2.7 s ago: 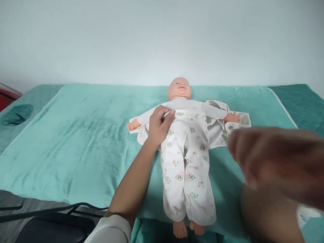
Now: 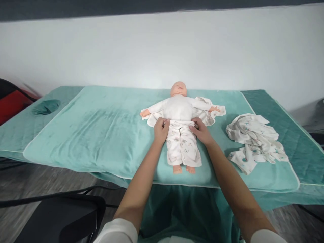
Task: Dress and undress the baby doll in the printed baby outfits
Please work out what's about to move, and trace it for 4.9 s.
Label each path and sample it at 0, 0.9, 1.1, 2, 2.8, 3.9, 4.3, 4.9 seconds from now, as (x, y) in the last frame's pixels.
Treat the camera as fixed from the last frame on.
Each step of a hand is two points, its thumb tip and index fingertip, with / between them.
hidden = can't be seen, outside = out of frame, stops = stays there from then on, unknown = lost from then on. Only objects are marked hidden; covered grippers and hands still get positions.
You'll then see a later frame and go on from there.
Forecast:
floral print baby pants: (182, 142) (181, 136) (180, 139) (181, 144) (181, 137) (182, 140) (182, 153) (181, 162)
left hand: (169, 120)/(167, 126) (170, 117)/(167, 114) (171, 126)/(168, 130) (171, 133)/(169, 128) (177, 136)/(172, 136) (181, 157)/(174, 138) (176, 161)/(168, 157) (154, 177)/(150, 156)
right hand: (190, 126)/(192, 125) (186, 121)/(191, 117) (188, 122)/(191, 118) (187, 138)/(189, 133) (188, 127)/(188, 122) (183, 153)/(189, 133) (187, 164)/(186, 147) (191, 158)/(198, 142)

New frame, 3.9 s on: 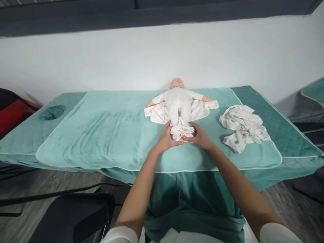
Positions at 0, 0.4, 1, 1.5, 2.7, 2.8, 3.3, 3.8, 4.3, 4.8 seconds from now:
baby doll: (179, 101) (179, 101) (179, 101) (179, 101) (159, 99) (146, 100) (132, 101) stops
floral print baby pants: (182, 132) (183, 142) (183, 140) (164, 110) (161, 141) (161, 141) (161, 141) (160, 141) (176, 131) (168, 129)
floral print baby shirt: (198, 109) (198, 109) (198, 109) (198, 109) (198, 109) (198, 109) (198, 109) (185, 114) (188, 119) (173, 130)
left hand: (182, 144)/(175, 129) (179, 145)/(172, 144) (167, 139)/(161, 131) (161, 113)/(154, 102) (153, 98)/(156, 102) (139, 101)/(143, 104) (125, 107)/(128, 109) (160, 124)/(154, 119) (175, 111)/(179, 105) (158, 120)/(153, 115)
right hand: (184, 140)/(187, 124) (188, 146)/(186, 133) (191, 125)/(195, 118) (164, 67)/(167, 75) (161, 82)/(166, 85) (148, 83)/(153, 85) (141, 87)/(146, 88) (174, 105)/(177, 105) (184, 113)/(188, 112) (178, 132)/(173, 125)

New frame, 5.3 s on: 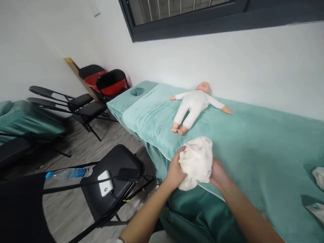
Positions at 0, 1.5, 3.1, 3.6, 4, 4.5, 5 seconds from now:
floral print baby pants: (195, 162) (113, 178) (148, 161) hidden hidden hidden hidden
floral print baby shirt: (198, 161) (115, 176) hidden hidden hidden hidden hidden
white baby shirt with teal print: outside outside outside outside outside outside (271, 140)
baby pants with teal print: outside outside outside outside outside outside (318, 189)
left hand: (192, 163)/(185, 147) (139, 166)/(140, 160) (209, 201)/(206, 204) (266, 169)/(263, 174) (263, 172)/(260, 177) (296, 167)/(283, 165) (265, 129)/(273, 134)

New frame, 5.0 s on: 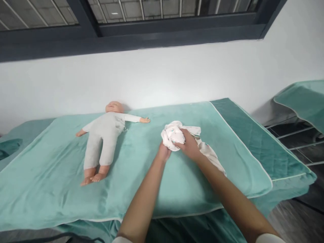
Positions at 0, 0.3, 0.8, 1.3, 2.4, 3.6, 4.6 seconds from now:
white baby shirt with teal print: (175, 136) (161, 138) (167, 138) (162, 137) (165, 140) (145, 177) (164, 154)
baby pants with teal print: (208, 154) (202, 155) (191, 139) (199, 149) (217, 142) (228, 146) (228, 146)
left hand: (167, 130)/(175, 129) (145, 131)/(159, 128) (156, 136)/(155, 128) (147, 133)/(144, 128) (156, 135)/(154, 130) (140, 153)/(145, 145) (123, 150)/(114, 153)
right hand: (175, 141)/(178, 130) (166, 147)/(167, 137) (195, 128)/(195, 131) (206, 138)/(206, 133) (214, 145)/(225, 136) (160, 148)/(157, 143) (201, 127)/(196, 124)

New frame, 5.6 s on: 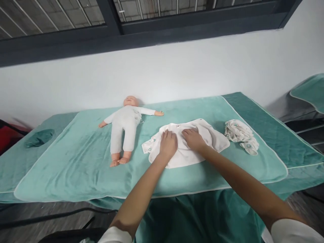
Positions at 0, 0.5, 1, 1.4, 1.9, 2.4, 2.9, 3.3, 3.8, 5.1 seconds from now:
white baby shirt with teal print: (185, 144) (185, 142) (183, 139) (180, 131) stops
left hand: (173, 139)/(174, 135) (176, 131)/(170, 124) (175, 129)/(171, 121) (175, 122)/(170, 116) (175, 120)/(170, 113) (175, 120)/(170, 116) stops
right hand: (188, 135)/(184, 132) (182, 131)/(184, 123) (185, 129)/(189, 120) (183, 122)/(186, 114) (185, 120)/(188, 113) (183, 119)/(187, 114) (183, 119)/(186, 114) (182, 121)/(185, 116) (188, 117)/(185, 113) (213, 115)/(215, 110)

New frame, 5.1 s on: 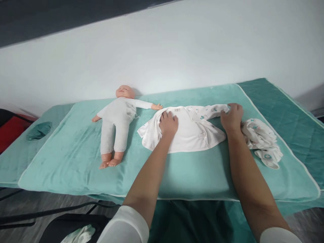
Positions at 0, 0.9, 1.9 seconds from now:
right hand: (223, 111)/(227, 104) (207, 114)/(208, 114) (199, 116)/(195, 114)

